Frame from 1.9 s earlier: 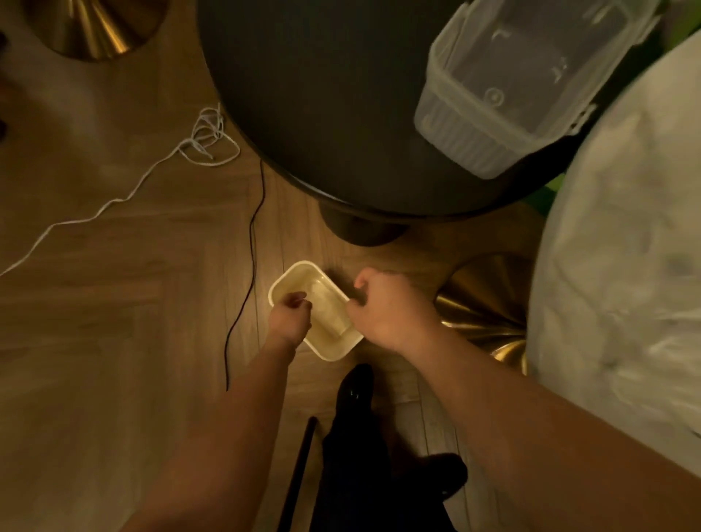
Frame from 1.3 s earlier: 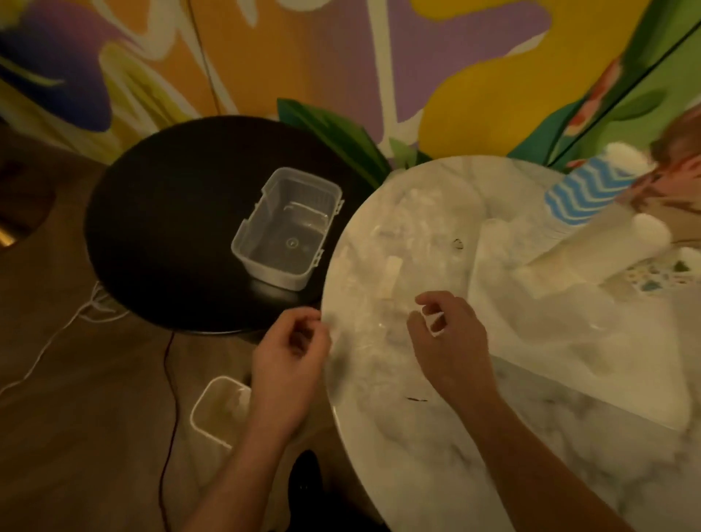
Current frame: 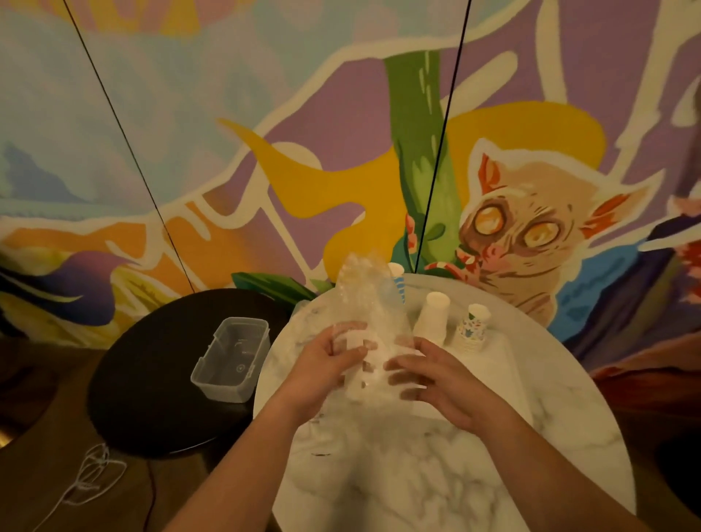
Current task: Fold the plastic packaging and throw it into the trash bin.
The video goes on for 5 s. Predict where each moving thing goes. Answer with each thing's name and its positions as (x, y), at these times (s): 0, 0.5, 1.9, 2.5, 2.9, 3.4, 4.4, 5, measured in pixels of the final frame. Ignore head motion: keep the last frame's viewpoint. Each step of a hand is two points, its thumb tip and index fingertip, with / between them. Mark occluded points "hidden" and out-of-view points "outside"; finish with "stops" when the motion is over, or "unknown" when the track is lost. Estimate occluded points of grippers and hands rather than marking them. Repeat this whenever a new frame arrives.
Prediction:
clear plastic bag with white label: (370, 335) (410, 380) (406, 346) (410, 327) (410, 333) (402, 327) (318, 383) (201, 496)
left hand: (370, 352)/(371, 332) (386, 326)/(390, 307) (381, 317)/(400, 303) (416, 345)/(401, 305) (405, 338)/(407, 346) (395, 320)/(407, 327) (289, 381)/(304, 377) (170, 504)/(178, 500)
right hand: (394, 363)/(391, 343) (445, 361)/(440, 356) (443, 344)/(434, 337) (429, 337)/(427, 318) (418, 339)/(425, 312) (414, 326)/(407, 318) (315, 380)/(306, 380) (175, 506)/(180, 485)

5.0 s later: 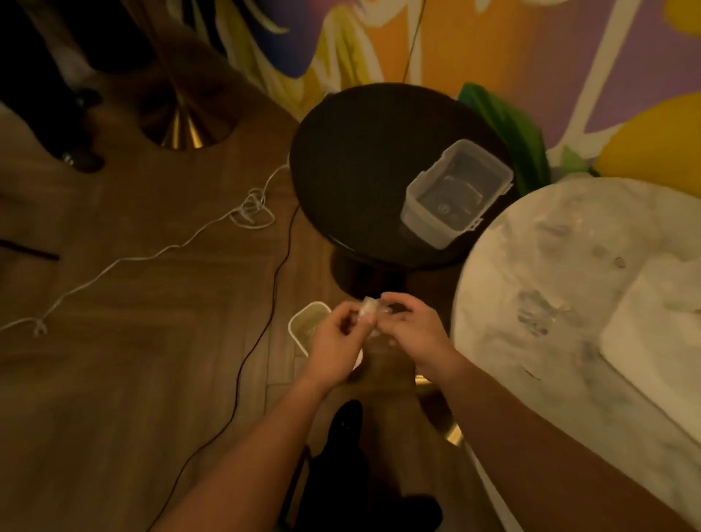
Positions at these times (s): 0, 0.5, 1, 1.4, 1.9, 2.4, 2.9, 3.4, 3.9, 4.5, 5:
clear plastic bag with white label: (370, 310) (333, 341) (332, 339) hidden hidden hidden hidden hidden hidden hidden hidden
plain clear plastic bag: (561, 294) (561, 294) (561, 294) (561, 294) (561, 294) (601, 269) outside outside outside outside outside
left hand: (371, 315)/(376, 314) (326, 341)/(329, 339) (333, 354)/(335, 345) (330, 330)/(343, 323) (503, 278)/(514, 269) (562, 261)/(565, 265) outside outside outside outside outside
right hand: (372, 318)/(376, 299) (340, 336)/(339, 334) (359, 321)/(353, 324) (365, 289)/(360, 291) (575, 291)/(575, 284) (642, 284)/(640, 288) outside outside outside outside outside

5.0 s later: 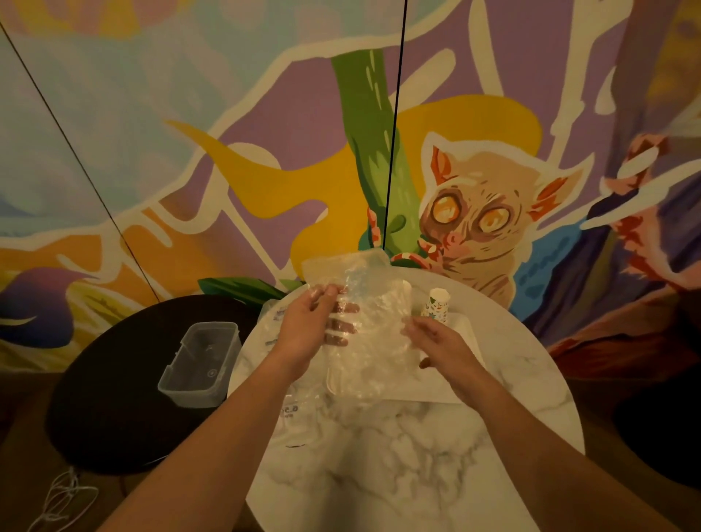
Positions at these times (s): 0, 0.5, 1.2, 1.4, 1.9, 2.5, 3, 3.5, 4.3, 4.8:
plain clear plastic bag: (367, 327) (384, 317) (391, 329) (390, 321) (393, 331) (389, 347) (384, 326) (379, 299) (379, 312) (384, 319)
left hand: (335, 288)/(348, 292) (354, 317)/(358, 297) (377, 322)/(355, 279) (371, 321)/(348, 276) (375, 322)/(377, 325) (383, 303)/(384, 309) (364, 286)/(375, 300) (359, 303)/(369, 312) (370, 294)/(356, 293) (360, 291)/(357, 298)
right hand: (403, 326)/(399, 321) (415, 310)/(409, 294) (437, 290)/(420, 283) (414, 320)/(434, 280) (398, 332)/(398, 288) (405, 315)/(399, 320) (393, 325)/(397, 332) (395, 302)/(393, 298) (392, 305)/(393, 294) (412, 290)/(402, 314)

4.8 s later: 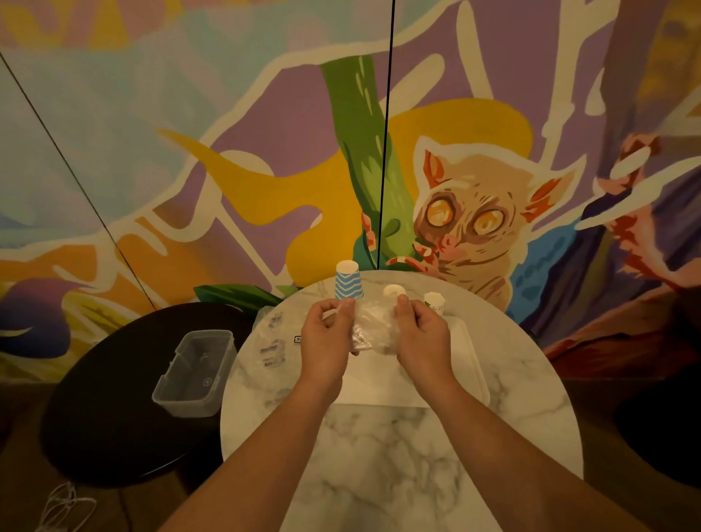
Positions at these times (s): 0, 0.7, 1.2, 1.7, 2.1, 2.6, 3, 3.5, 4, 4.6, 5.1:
plain clear plastic bag: (375, 327) (370, 309) (378, 324) (365, 329) (321, 345) (208, 398) (165, 457) outside outside hidden hidden
left hand: (350, 299)/(348, 306) (363, 316)/(367, 315) (364, 314)/(370, 318) (350, 311)/(351, 327) (300, 333)/(292, 344) (195, 394)/(205, 383) (152, 455)/(157, 444) outside outside outside (234, 395)/(235, 394)
right hand: (402, 297)/(392, 321) (380, 317)/(377, 314) (386, 311)/(386, 309) (377, 323)/(366, 319) (338, 330)/(333, 330) (213, 386)/(224, 366) (162, 446)/(169, 451) outside outside (166, 512)/(160, 516) (284, 388)/(287, 375)

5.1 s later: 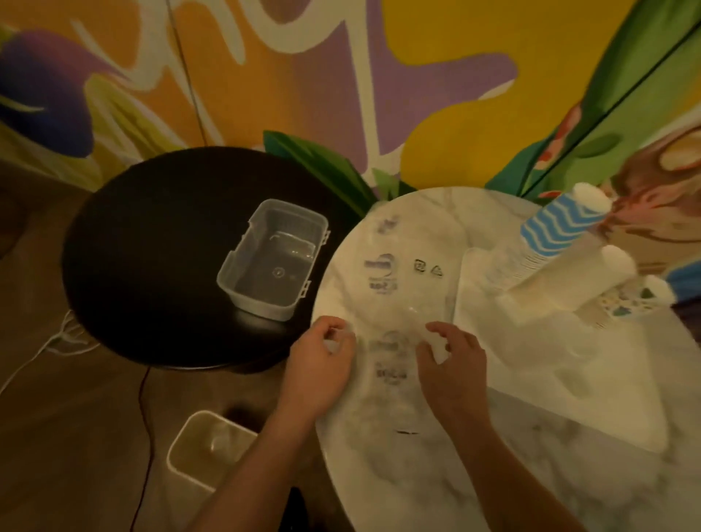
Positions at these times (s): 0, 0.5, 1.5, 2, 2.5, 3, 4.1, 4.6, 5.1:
clear plastic bag with recycling symbols: (411, 320) (424, 328) (600, 383) (654, 419) (678, 380) (693, 368) outside (690, 352) outside
left hand: (351, 330)/(348, 325) (394, 333)/(398, 338) (647, 414)/(643, 382) outside/(696, 323) outside/(692, 263) outside outside outside outside
right hand: (421, 343)/(425, 325) (456, 362)/(455, 338) outside outside outside outside outside outside outside

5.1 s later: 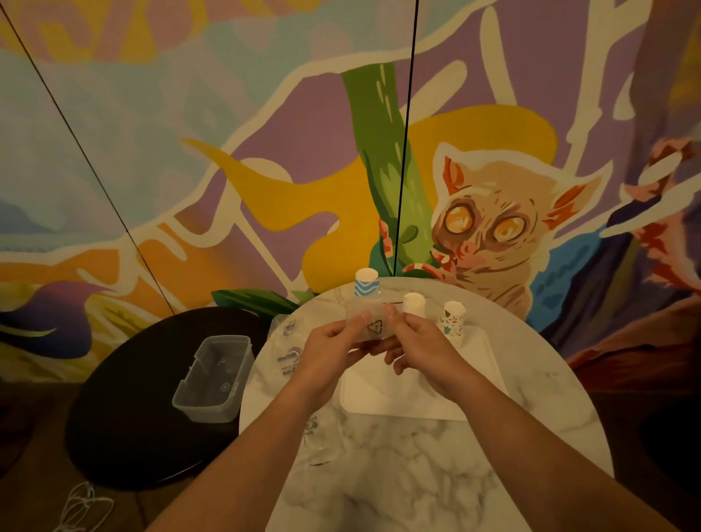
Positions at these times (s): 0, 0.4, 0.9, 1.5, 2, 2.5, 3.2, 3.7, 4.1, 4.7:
clear plastic bag with recycling symbols: (373, 324) (374, 334) (376, 335) (372, 333) (343, 320) (320, 336) (189, 460) outside outside hidden
left hand: (366, 317)/(376, 324) (366, 323)/(373, 346) (363, 318)/(374, 329) (363, 319)/(360, 298) (321, 306)/(343, 309) (311, 323)/(324, 335) (177, 475)/(172, 468) outside outside outside
right hand: (386, 306)/(372, 322) (387, 309)/(381, 320) (392, 308)/(387, 321) (376, 322)/(373, 320) (352, 323)/(347, 314) (331, 327)/(332, 348) (207, 457)/(202, 451) outside outside outside

